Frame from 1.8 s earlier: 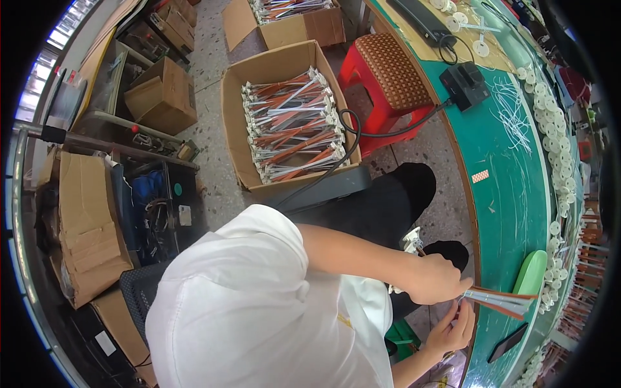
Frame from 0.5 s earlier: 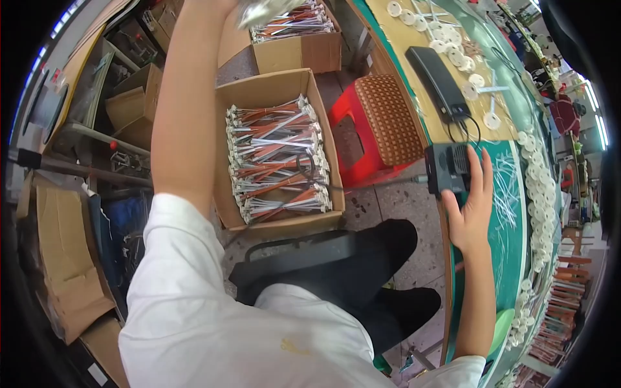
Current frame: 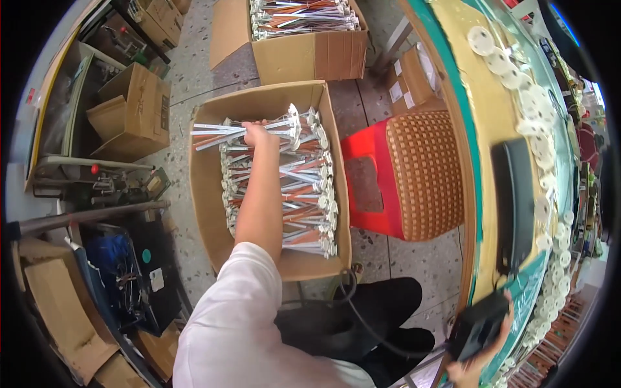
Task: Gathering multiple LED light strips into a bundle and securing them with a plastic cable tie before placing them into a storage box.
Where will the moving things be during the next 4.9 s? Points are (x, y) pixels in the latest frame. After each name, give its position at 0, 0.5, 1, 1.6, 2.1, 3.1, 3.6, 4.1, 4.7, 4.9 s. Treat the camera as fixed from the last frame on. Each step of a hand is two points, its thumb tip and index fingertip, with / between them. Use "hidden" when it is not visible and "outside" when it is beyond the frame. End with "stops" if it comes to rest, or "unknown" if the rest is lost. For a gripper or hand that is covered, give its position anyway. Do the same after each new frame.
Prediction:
bundle of LED strips with white bases: (250, 132) (276, 126) (277, 123) hidden hidden hidden hidden hidden hidden hidden
small black vented device with cable: (477, 326) hidden hidden (477, 312) (500, 313) (506, 317) (504, 329) (506, 335) stops
bundle of orange and white LED strips: hidden hidden hidden hidden hidden (570, 141) (588, 147) (543, 335) (536, 324) (534, 322)
left hand: (244, 120)/(256, 119) (278, 118)/(288, 115) (321, 115)/(305, 105) (337, 132)/(327, 117) (509, 314)/(531, 297) (581, 149)/(572, 141) (584, 171)/(580, 167) (543, 345)/(552, 338) (522, 94)/(514, 78) (521, 82)/(515, 75)
right hand: (452, 365)/(514, 315) (449, 301)/(498, 259) (441, 306)/(487, 272) (465, 334)/(515, 309) (489, 324)/(532, 307) (487, 321)/(509, 309) (498, 318)/(518, 309) (529, 289)/(546, 290) (543, 304)/(542, 294) (544, 301)/(541, 293)

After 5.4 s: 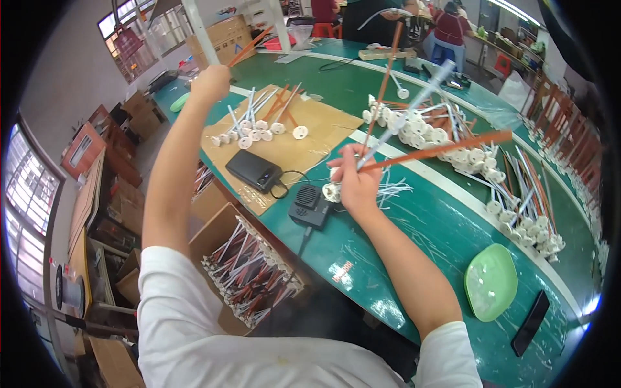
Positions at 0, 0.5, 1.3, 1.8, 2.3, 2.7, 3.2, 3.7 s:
bundle of orange and white LED strips: (378, 155) (380, 155) (359, 157) (361, 160) (363, 157) (362, 158) (426, 145) (485, 246)
left hand: (230, 81)/(229, 80) (330, 174)/(323, 164) (285, 111)/(283, 111) (289, 98)/(292, 95) (283, 92)/(286, 89) (282, 88)/(286, 84) (315, 81)/(323, 78) (428, 198)/(428, 190)
right hand: (344, 148)/(344, 148) (357, 150)/(351, 158) (347, 157)/(345, 172) (350, 155)/(348, 170) (349, 156)/(346, 171) (348, 154)/(345, 169) (418, 128)/(409, 152) (475, 236)/(463, 248)

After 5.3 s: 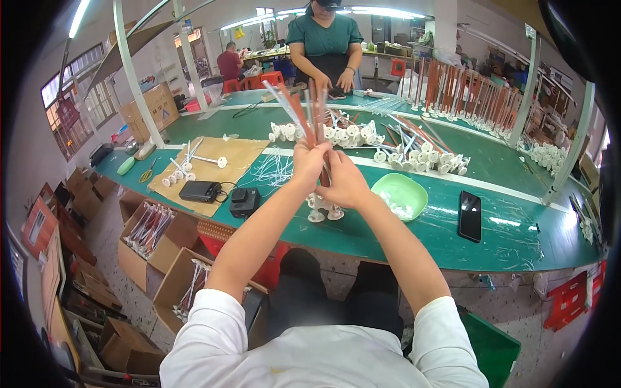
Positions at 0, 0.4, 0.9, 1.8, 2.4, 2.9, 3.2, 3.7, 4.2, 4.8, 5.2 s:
bundle of orange and white LED strips: (316, 150) (321, 148) (330, 146) (344, 151) (325, 155) (334, 153) (333, 153) (339, 155) (350, 150) (354, 155) (349, 155)
left hand: (334, 140)/(329, 139) (337, 120)/(326, 113) (348, 113)/(343, 109) (366, 99)/(360, 101) (334, 82)/(335, 95) (357, 94)/(350, 100) (361, 97)/(350, 100) (367, 94)/(357, 100) (354, 187)/(349, 161) (365, 168)/(367, 161) (357, 155)/(364, 157)
right hand: (322, 185)/(332, 152) (319, 165)/(344, 125) (296, 86)/(306, 79) (297, 102)/(313, 94) (341, 168)/(351, 168) (352, 180)/(357, 176) (355, 184)/(357, 180) (327, 161)/(341, 147) (343, 120)/(347, 135) (354, 102)/(355, 119) (352, 97)/(352, 118)

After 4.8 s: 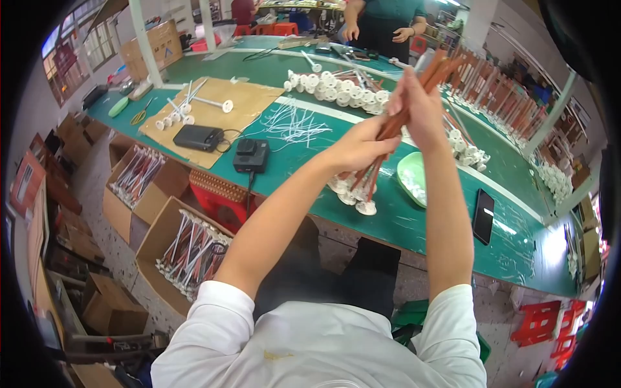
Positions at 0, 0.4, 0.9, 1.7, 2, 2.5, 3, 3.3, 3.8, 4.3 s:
bundle of orange and white LED strips: (393, 126) (389, 125) (331, 115) (253, 133) (267, 135) (350, 141) (385, 148) (386, 151) (384, 138) (381, 154)
white cable tie: hidden hidden hidden (301, 138) (314, 135) (370, 135) (371, 166) (391, 157) (399, 147) (392, 162)
left hand: (401, 143)/(403, 136) (401, 128)/(404, 131) (325, 109)/(339, 131) (232, 120)/(263, 131) (252, 116)/(289, 117) (343, 122)/(376, 137) (393, 156)/(400, 137) (391, 155)/(409, 149) (389, 133)/(399, 135) (387, 158)/(387, 172)
right hand: (408, 68)/(404, 87) (408, 62)/(403, 85) (351, 48)/(327, 57) (310, 139)/(313, 142) (326, 132)/(327, 136) (380, 138)/(371, 130) (395, 174)/(379, 155) (398, 160)/(395, 152) (403, 157)/(421, 152) (411, 168)/(424, 162)

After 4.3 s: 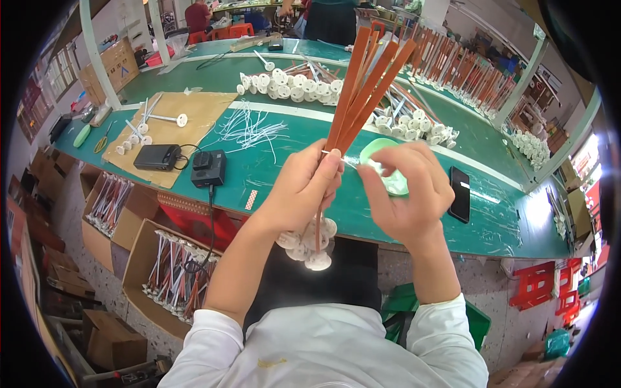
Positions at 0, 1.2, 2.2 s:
bundle of orange and white LED strips: (335, 150) (354, 166) (348, 162)
white cable tie: (344, 160) (354, 174) (346, 169)
left hand: (341, 154)/(345, 169) (341, 182)/(342, 166) (343, 183)/(343, 160)
right hand: (368, 163)/(380, 155) (377, 167)/(364, 186) (367, 178)/(371, 172)

